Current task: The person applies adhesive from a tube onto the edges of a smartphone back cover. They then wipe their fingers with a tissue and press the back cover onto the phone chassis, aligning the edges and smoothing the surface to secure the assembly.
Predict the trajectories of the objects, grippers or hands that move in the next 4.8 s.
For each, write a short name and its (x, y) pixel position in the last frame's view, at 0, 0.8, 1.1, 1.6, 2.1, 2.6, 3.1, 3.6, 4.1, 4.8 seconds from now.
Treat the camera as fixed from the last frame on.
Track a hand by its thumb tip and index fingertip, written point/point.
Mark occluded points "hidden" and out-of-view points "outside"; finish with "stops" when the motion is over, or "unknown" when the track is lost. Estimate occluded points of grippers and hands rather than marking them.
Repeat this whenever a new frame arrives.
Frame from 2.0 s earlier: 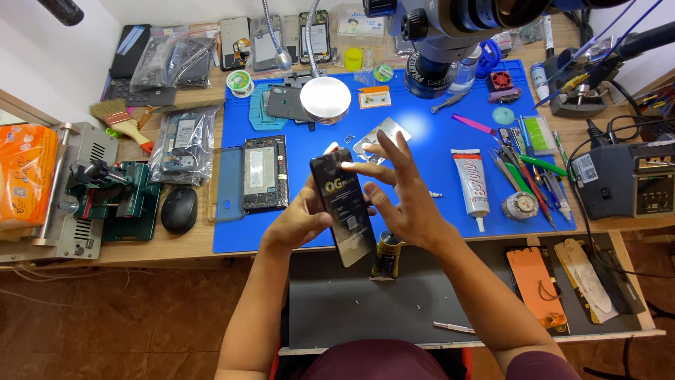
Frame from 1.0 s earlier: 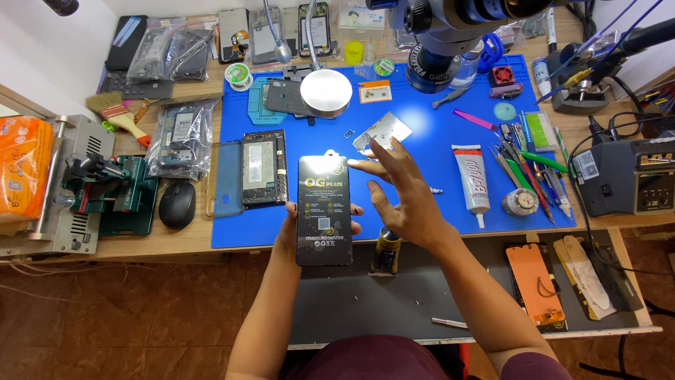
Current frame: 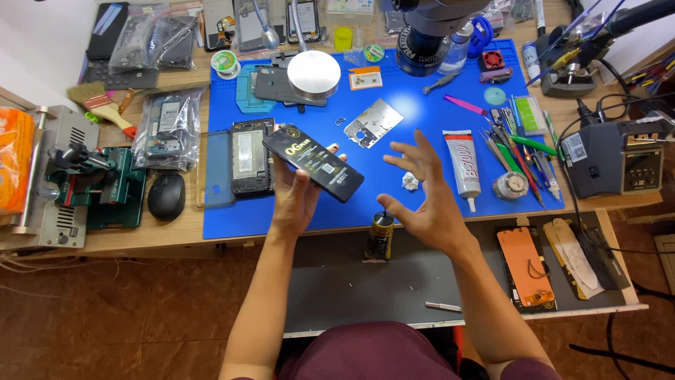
black smartphone with OG Plus film: (314, 163) (319, 159) (324, 158) (334, 160) (336, 176) (343, 177) (348, 174) stops
yellow and black adhesive tube: (380, 237) (380, 237) (380, 237) (380, 237) (380, 237) (380, 237) (380, 237) (380, 237) (373, 220) (361, 220)
small adhesive tube cap: (427, 176) (427, 176) (427, 176) (427, 176) (427, 176) (427, 176) (427, 176) (442, 160) (385, 197) (373, 197)
left hand: (301, 172)/(278, 129) (348, 173)/(276, 142) (357, 173)/(285, 144) (260, 179)/(211, 169) (262, 191)/(209, 177) (273, 194)/(216, 179) (278, 201)/(232, 181) (357, 228)/(315, 187) (394, 229)/(338, 175) (384, 230)/(322, 175)
right hand: (379, 201)/(415, 132) (347, 186)/(354, 134) (348, 177)/(346, 128) (362, 161)/(328, 126) (361, 184)/(322, 157) (364, 195)/(327, 160) (449, 158)/(453, 111) (447, 169)/(450, 126) (393, 194)/(394, 144) (382, 193)/(380, 143)

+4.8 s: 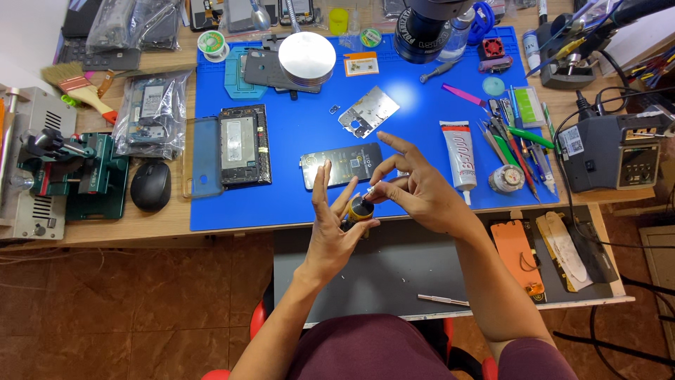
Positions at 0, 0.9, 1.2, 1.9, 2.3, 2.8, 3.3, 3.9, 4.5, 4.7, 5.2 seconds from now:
yellow and black adhesive tube: (356, 213) (357, 213) (357, 213) (360, 211) (360, 209) (360, 217) (336, 181) (329, 179) (320, 170) (317, 175) (432, 132)
small adhesive tube cap: (370, 191) (370, 191) (371, 189) (374, 189) hidden hidden hidden (355, 173) (351, 170) (357, 176) (389, 174)
left hand: (380, 225)/(317, 167) (380, 225)/(316, 169) (380, 224)/(316, 168) (383, 219)/(326, 162) (383, 218)/(325, 161) (383, 227)/(316, 167) (356, 196)/(319, 118) (344, 188)/(331, 139) (321, 176)/(333, 155) (324, 170)/(343, 153) (374, 184)/(350, 119)
right hand: (379, 187)/(378, 134) (379, 187)/(373, 137) (381, 185)/(372, 136) (380, 188)/(362, 144) (366, 191)/(349, 151) (364, 205)/(358, 159) (363, 165)/(354, 130) (358, 176)/(356, 137) (356, 171)/(355, 151) (361, 174)/(368, 137) (427, 148)/(483, 113)

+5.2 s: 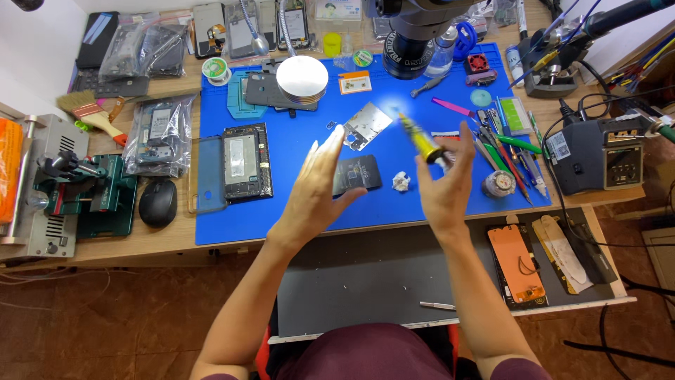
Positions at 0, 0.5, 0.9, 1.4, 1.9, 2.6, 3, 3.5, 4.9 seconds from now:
yellow and black adhesive tube: (422, 141) (470, 111) stops
small adhesive tube cap: (389, 178) (426, 170) (458, 163) stops
crumpled white tissue: (401, 182) (401, 182) (450, 98) hidden hidden hidden hidden (460, 112) (391, 165)
clear pump bottle with metal lid: (442, 53) (442, 53) (442, 53) (444, 51) (449, 80) (416, 133) (435, 124) stops
left hand: (369, 192)/(343, 132) (306, 178)/(325, 163) (296, 171)/(321, 159) (289, 182)/(308, 168) (253, 183)/(267, 166) (261, 189)/(272, 172) (269, 187)/(279, 172) (292, 187)/(301, 172) (341, 190)/(358, 170)
right hand: (418, 157)/(467, 122) (401, 179)/(402, 160) (443, 108)/(446, 99) (432, 51)/(452, 30) (437, 81)/(484, 46) (399, 138)/(448, 101) (422, 126)/(463, 100) (435, 116)/(472, 88) (394, 178)/(392, 170)

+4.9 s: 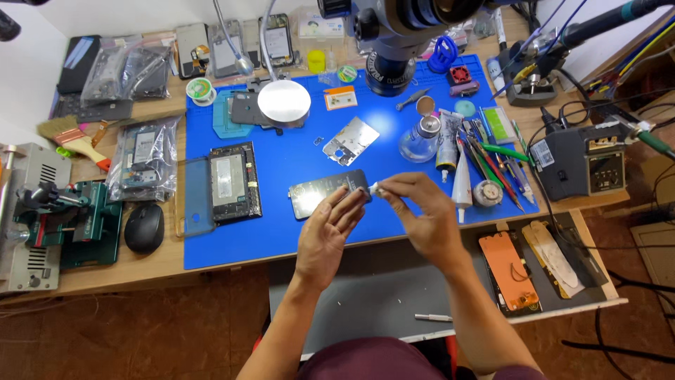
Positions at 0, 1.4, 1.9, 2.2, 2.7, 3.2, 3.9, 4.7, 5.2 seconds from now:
crumpled white tissue: (374, 189) (375, 192) (369, 198) (381, 192) (378, 206) (358, 202) (368, 197) (350, 188) (361, 193)
left hand: (329, 208)/(346, 186) (364, 218)/(375, 193) (362, 217)/(377, 195) (366, 226)/(377, 203) (376, 213)/(380, 195) (354, 197)/(368, 190) (366, 199)/(373, 188) (348, 195)/(355, 172) (369, 217)/(355, 169)
right hand: (380, 195)/(378, 187) (375, 200)/(374, 186) (372, 204)/(369, 192) (388, 189)/(377, 191) (372, 207)/(367, 215) (361, 202)/(356, 190) (364, 202)/(377, 207) (397, 182)/(392, 196) (367, 189)/(360, 182)

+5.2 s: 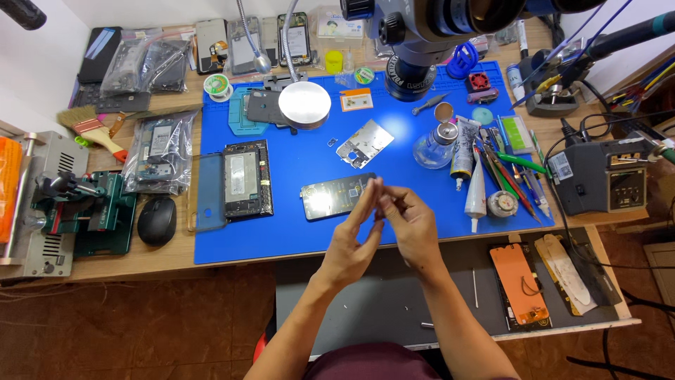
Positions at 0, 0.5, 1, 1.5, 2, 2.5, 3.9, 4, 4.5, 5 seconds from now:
crumpled white tissue: (378, 201) (370, 198) (375, 197) (356, 209) (363, 203) (454, 130) (388, 198) (395, 202) (417, 195) (389, 209)
left hand: (384, 225)/(373, 176) (350, 222)/(332, 173) (339, 209)/(352, 180) (370, 211)/(359, 205) (361, 205)/(368, 203) (371, 214)/(379, 198) (383, 202)/(396, 205) (389, 203)/(401, 206) (387, 203)/(410, 199) (370, 205)/(407, 202)
right hand: (384, 197)/(377, 189) (365, 203)/(367, 188) (378, 193)/(372, 183) (369, 211)/(353, 207) (368, 207)/(365, 199) (460, 133)/(458, 119) (391, 206)/(383, 191) (395, 204)/(388, 190) (429, 186)/(415, 183) (393, 203)/(384, 200)

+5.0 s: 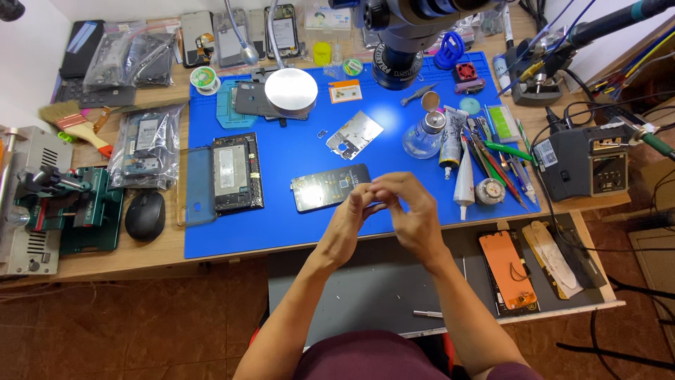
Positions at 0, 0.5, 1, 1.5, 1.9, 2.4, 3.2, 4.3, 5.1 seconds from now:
crumpled white tissue: (376, 194) (381, 170) (378, 177) (386, 185) (385, 181) (410, 172) (421, 165) stops
left hand: (357, 191)/(393, 187) (368, 203)/(382, 170) (335, 190)/(381, 176) (341, 184)/(375, 168) (364, 200)/(362, 163) (370, 189)/(380, 173) (366, 158)/(385, 178) (376, 195)/(372, 200) (339, 170)/(362, 171)
right hand: (380, 188)/(371, 186) (379, 176)/(372, 173) (378, 170)/(369, 167) (389, 184)/(385, 174) (394, 174)/(388, 169) (416, 169)/(411, 154) (393, 215)/(404, 166) (429, 197)/(382, 163) (347, 217)/(329, 185)

